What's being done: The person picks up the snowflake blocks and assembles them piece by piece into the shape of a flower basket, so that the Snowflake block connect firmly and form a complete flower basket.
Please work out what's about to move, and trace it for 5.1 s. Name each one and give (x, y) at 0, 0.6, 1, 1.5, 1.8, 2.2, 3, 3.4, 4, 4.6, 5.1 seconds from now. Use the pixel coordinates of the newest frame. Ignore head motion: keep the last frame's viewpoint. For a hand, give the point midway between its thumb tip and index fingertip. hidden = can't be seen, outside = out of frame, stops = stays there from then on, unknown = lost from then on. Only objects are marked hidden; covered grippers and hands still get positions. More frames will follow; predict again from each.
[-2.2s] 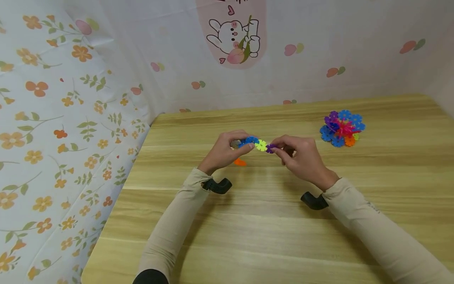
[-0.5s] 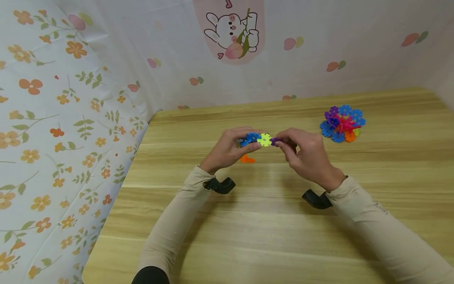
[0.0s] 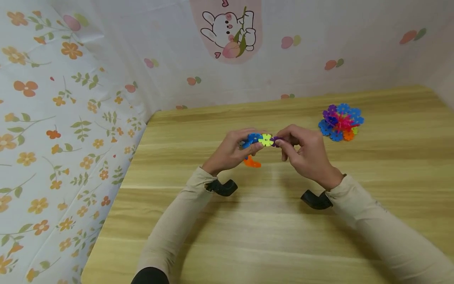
arched snowflake-block basket handle: (255, 140) (259, 139) (260, 130) (275, 122) (273, 125) stops
multicolored snowflake-block basket body: (340, 122) (340, 122) (340, 122) (340, 122) (340, 122) (340, 122) (339, 126) (342, 122) (340, 126) (330, 140) (293, 163)
left hand: (269, 140) (271, 135) (251, 122) (256, 141) (257, 144) (254, 141) (277, 120) (320, 119) (326, 121) (317, 139) (279, 159)
right hand: (278, 141) (281, 149) (289, 143) (304, 137) (300, 139) (290, 132) (328, 107) (366, 113) (358, 121) (348, 132) (311, 155)

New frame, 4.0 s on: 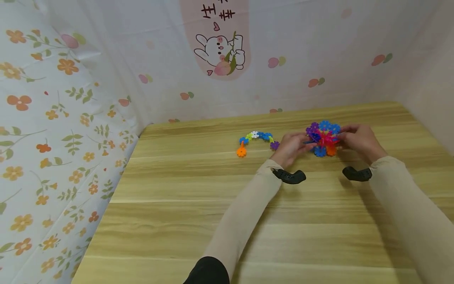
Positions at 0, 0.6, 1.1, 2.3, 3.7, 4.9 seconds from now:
multicolored snowflake-block basket body: (323, 138) (315, 151) (282, 173) (262, 179) stops
left hand: (311, 134) (304, 150) (269, 170) (242, 147) (244, 148) (247, 154)
right hand: (340, 133) (331, 143) (298, 166) (276, 140) (273, 146) (284, 146)

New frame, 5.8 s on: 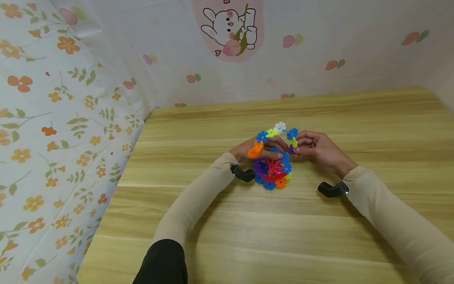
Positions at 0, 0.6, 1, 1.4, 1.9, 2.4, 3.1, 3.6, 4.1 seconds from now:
arched snowflake-block basket handle: (275, 132) (272, 143) (271, 142) (275, 140) (272, 148) (270, 148) (269, 149) (266, 144) (267, 144)
left hand: (289, 153) (285, 155) (285, 154) (286, 154) (286, 151) (283, 154) (251, 168) stops
right hand: (297, 146) (294, 149) (293, 152) (295, 154) (294, 153) (293, 151) (292, 152) (294, 148) (264, 176)

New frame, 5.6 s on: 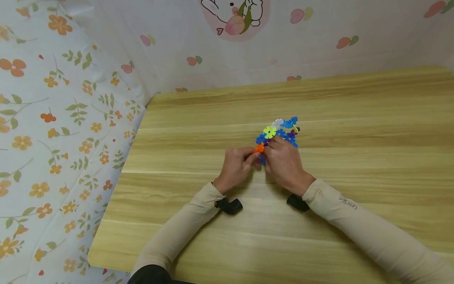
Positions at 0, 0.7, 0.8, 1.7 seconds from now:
arched snowflake-block basket handle: (275, 129) (272, 121) (270, 121) (272, 109)
multicolored snowflake-block basket body: (278, 148) (271, 145) (271, 144) (271, 133)
left hand: (264, 154) (254, 142) (252, 140) (253, 127)
right hand: (268, 153) (289, 148) (299, 140) (295, 127)

